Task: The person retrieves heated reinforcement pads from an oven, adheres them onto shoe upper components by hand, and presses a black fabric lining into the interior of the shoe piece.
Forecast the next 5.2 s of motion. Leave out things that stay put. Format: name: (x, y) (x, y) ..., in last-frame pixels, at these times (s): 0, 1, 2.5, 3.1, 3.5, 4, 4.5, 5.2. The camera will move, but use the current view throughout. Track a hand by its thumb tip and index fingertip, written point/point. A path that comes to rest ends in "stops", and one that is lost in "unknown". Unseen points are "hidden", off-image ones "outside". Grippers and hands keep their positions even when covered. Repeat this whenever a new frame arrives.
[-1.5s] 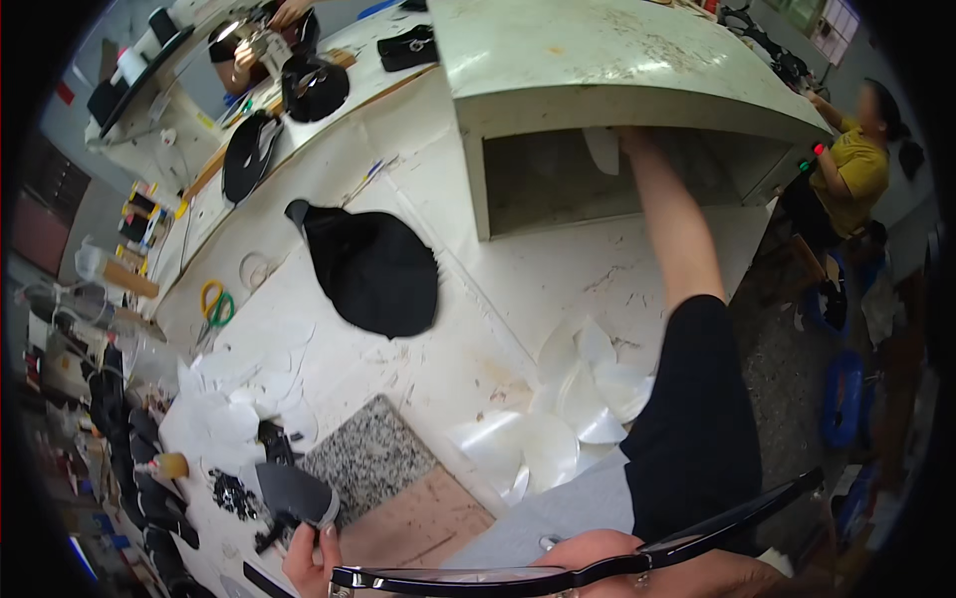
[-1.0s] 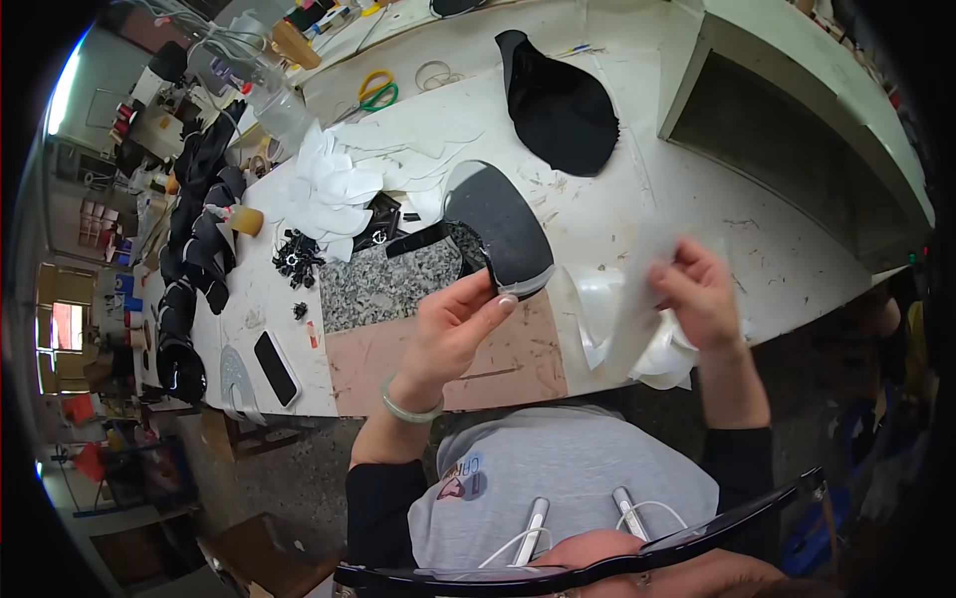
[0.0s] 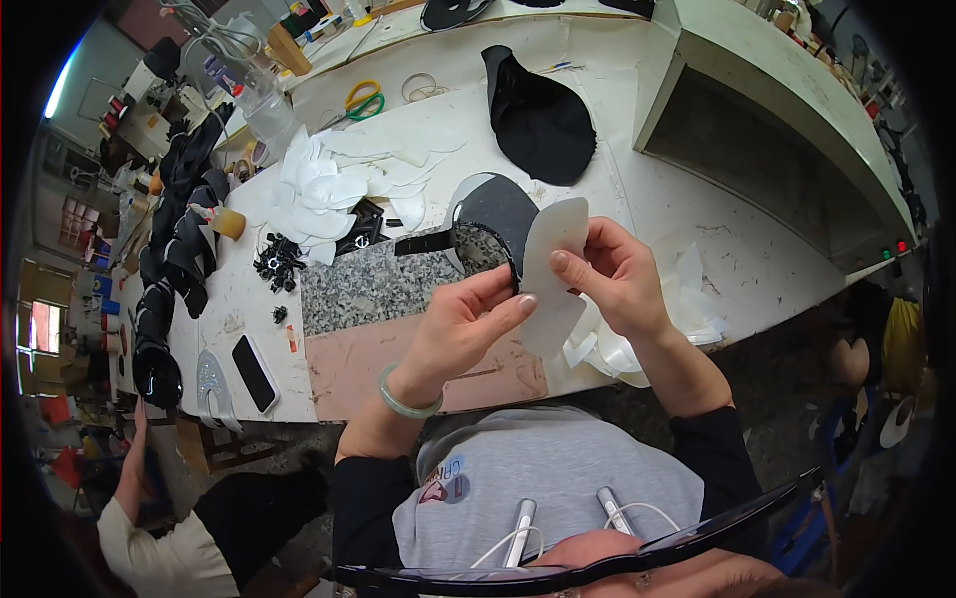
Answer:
glossy black shoe upper with grey inside: (490, 227) (481, 281) (513, 229) (526, 240) (540, 259) (513, 234) (518, 234) (467, 178)
white notched heel reinforcement pad: (553, 274) (518, 353) (506, 243) (522, 249) (531, 266) (508, 244) hidden hidden
left hand: (526, 301)/(541, 271) (504, 369)/(506, 369) (500, 273)/(487, 220) (484, 294)/(478, 233) (494, 272)/(508, 246) (492, 275)/(488, 260) (450, 271)/(421, 240) (445, 231)/(421, 176)
right hand: (556, 261)/(555, 243) (513, 326)/(512, 263) (541, 305)/(538, 275) (560, 313)/(535, 284) (535, 274)/(524, 268) (513, 277)/(509, 262) (527, 280)/(522, 274) (520, 175)/(493, 116)

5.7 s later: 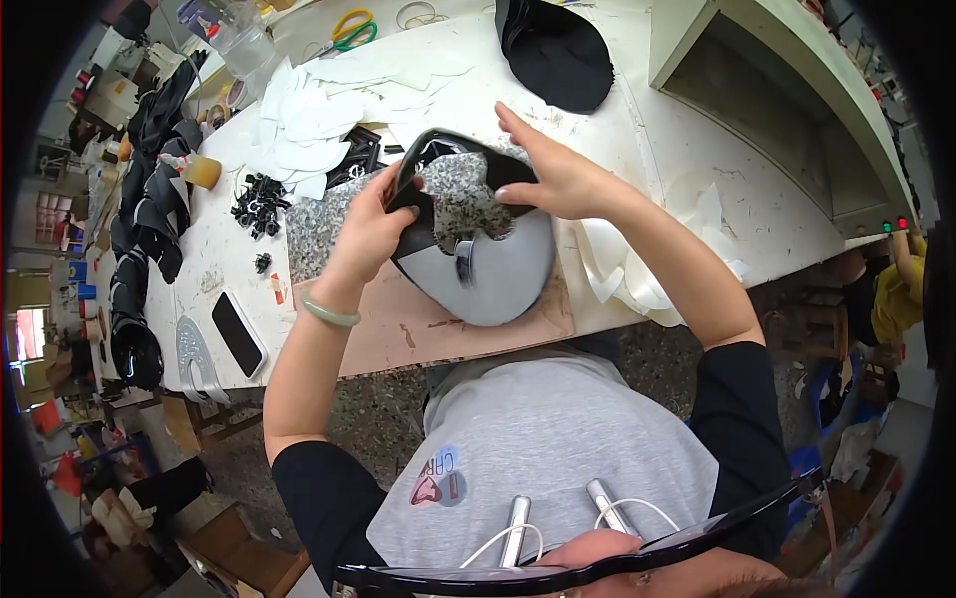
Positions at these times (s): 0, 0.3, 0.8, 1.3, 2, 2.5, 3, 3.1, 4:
white half-moon toe pad: hidden hidden (594, 226) (751, 293) (477, 284) stops
left hand: (414, 211)/(414, 168) (399, 199)/(357, 157) (602, 284)/(609, 253) (597, 292)/(604, 258) (443, 288)/(435, 274) (453, 292)/(435, 272) (455, 291)/(438, 273) (453, 293)/(436, 274) (361, 324)/(343, 283)
right hand: (502, 190)/(501, 109) (641, 211)/(636, 177) (617, 246)/(609, 217) (793, 279)/(796, 279) (520, 258)/(518, 223) (518, 275)/(515, 231) (522, 270)/(522, 237) (524, 266)/(528, 237) (486, 311)/(490, 305)

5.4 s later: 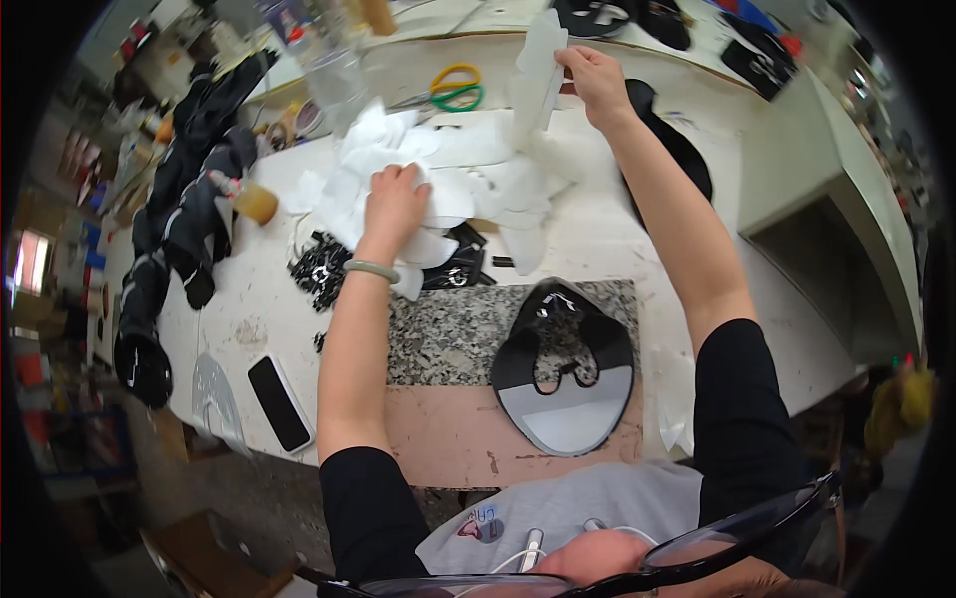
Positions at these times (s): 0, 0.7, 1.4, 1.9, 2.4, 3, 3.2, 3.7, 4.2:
bunch of white notched pads: (538, 78) (773, 263) (663, 185) (709, 285) (745, 294) (744, 315) (785, 279) (775, 287) (694, 241)
white notched heel reinforcement pad: hidden hidden hidden hidden hidden (850, 282) (836, 302) (833, 340) (785, 203)
left hand: (425, 189)/(415, 171) (754, 258)/(754, 262) (645, 183)/(641, 166) (695, 319)/(699, 297) (732, 349)/(732, 329) (724, 337)/(740, 312) (775, 365)/(780, 327) (752, 340)/(772, 332) (663, 200)/(659, 216)
right hand: (558, 49)/(548, 58) (820, 220)/(803, 183) (844, 294)/(847, 290) (798, 263)/(797, 253) (757, 354)/(765, 338) (836, 336)/(824, 321) (817, 334)/(803, 319) (793, 352)/(780, 352) (780, 212)/(776, 205)

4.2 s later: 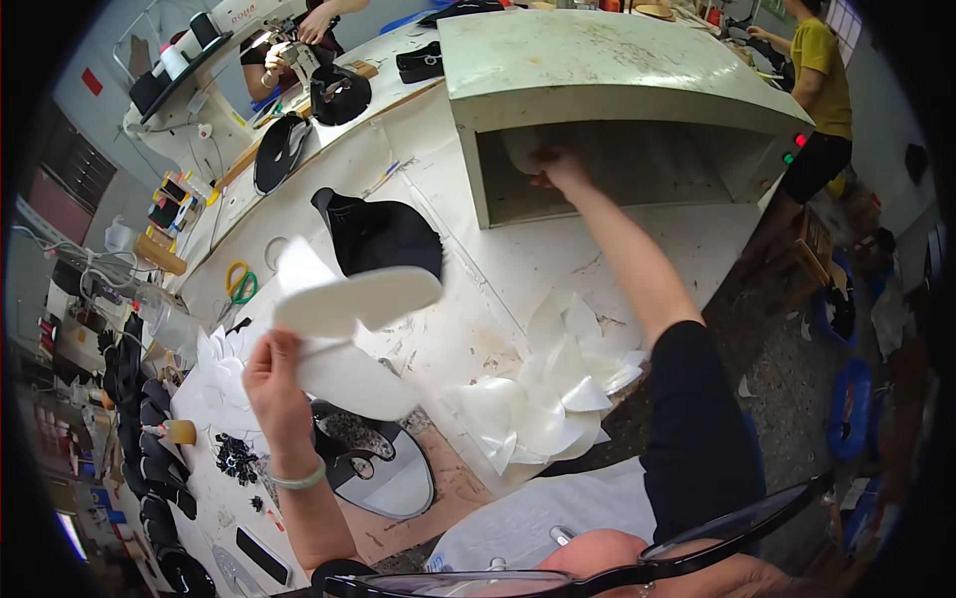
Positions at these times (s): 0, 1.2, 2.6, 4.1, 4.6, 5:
glossy black shoe upper with grey inside: (366, 457) (366, 457) (366, 457) (367, 469) (383, 476) (352, 489)
white half-moon toe pad: (402, 490) (402, 490) (402, 490) (428, 453) (445, 452) (411, 459)
bunch of white notched pads: (344, 321) (433, 320) (448, 383) hidden hidden hidden
left hand: (274, 333)/(297, 333) (425, 362)/(383, 290) (394, 400)/(378, 361) (314, 475)/(295, 451) (298, 496)/(312, 484) (284, 524)/(289, 505)
right hand: (531, 161)/(528, 156) (634, 154)/(635, 153) (667, 247)/(660, 226) (457, 287)/(444, 267) (394, 252)/(403, 248) (360, 212)/(374, 213)

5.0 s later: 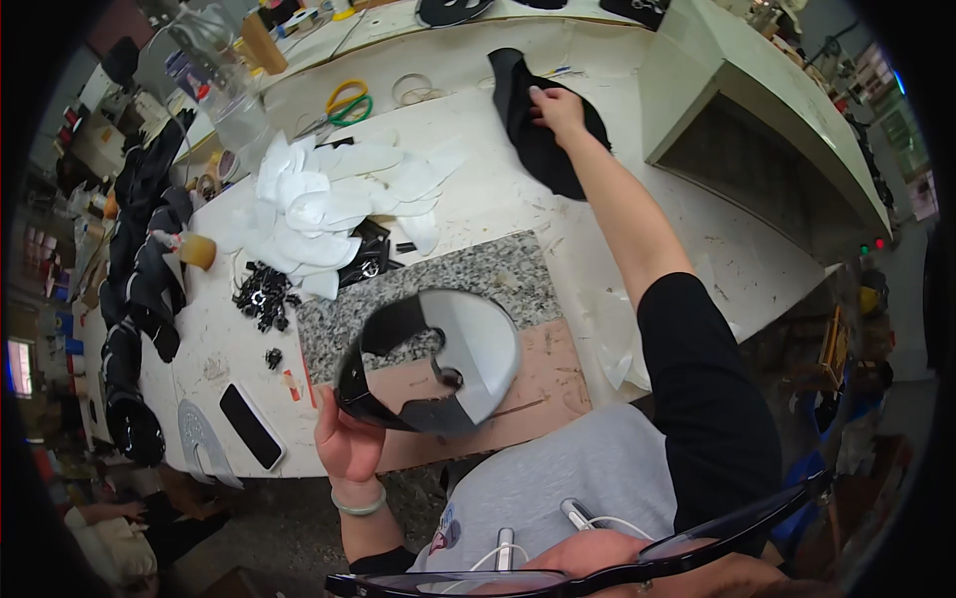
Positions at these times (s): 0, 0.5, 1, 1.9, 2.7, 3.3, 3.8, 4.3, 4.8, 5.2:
glossy black shoe upper with grey inside: (430, 363) (438, 349) (433, 340) (436, 330) (526, 303) (536, 311) (557, 301) (564, 303) (559, 298) (544, 312)
white half-moon toe pad: (494, 351) (454, 295) (471, 295) (475, 291) hidden hidden hidden hidden hidden hidden
black fabric lining: (550, 130) (557, 127) (572, 124) (615, 139) (489, 263) (526, 270) (546, 318) (552, 313) (544, 303) (525, 280)
left hand: (330, 388)/(353, 364) (381, 404)/(400, 379) (348, 393)/(367, 373) (358, 379)/(374, 359) (494, 348)/(486, 316) (535, 370)/(532, 351) (546, 355)/(553, 339) (552, 356)/(568, 337) (566, 370)/(568, 358) (547, 395)/(552, 389)
right hand: (535, 90)/(540, 98) (546, 97)/(546, 99) (588, 90)/(590, 86) (661, 72)/(644, 60) (564, 375)/(536, 310) (579, 397)/(551, 329) (596, 360)/(586, 292) (602, 348)/(592, 287) (590, 360)/(582, 290) (571, 388)/(560, 317)

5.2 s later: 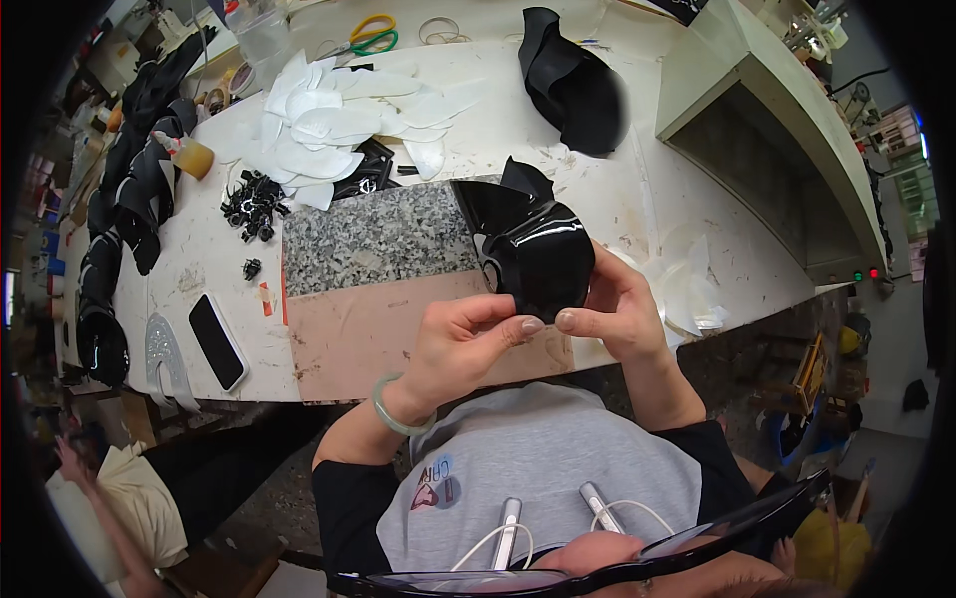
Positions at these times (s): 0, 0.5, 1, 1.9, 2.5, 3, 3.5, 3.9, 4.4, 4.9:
glossy black shoe upper with grey inside: (535, 247) (518, 260) (514, 269) (504, 270) (530, 282) (526, 288) (497, 301) (504, 293) (509, 298) (514, 300)
black fabric lining: (526, 191) (528, 196) (528, 202) (521, 201) (519, 324) (510, 329) (488, 334) (483, 328) (493, 332) (492, 334)
left hand: (531, 326)/(537, 322) (509, 346)/(513, 328) (506, 354)/(507, 341) (481, 342)/(489, 331) (521, 392)/(514, 379) (509, 394)/(505, 377) (505, 395)/(486, 395) (496, 398)/(486, 395) (487, 397)/(488, 383) (492, 387)/(480, 376)
right hand: (559, 320)/(554, 246) (552, 332)/(529, 277) (537, 354)/(522, 296) (525, 343)/(511, 295) (559, 336)/(543, 304) (532, 340)/(530, 313) (523, 326)/(505, 319) (516, 328)/(498, 288) (511, 329)/(499, 302) (507, 327)/(501, 299)

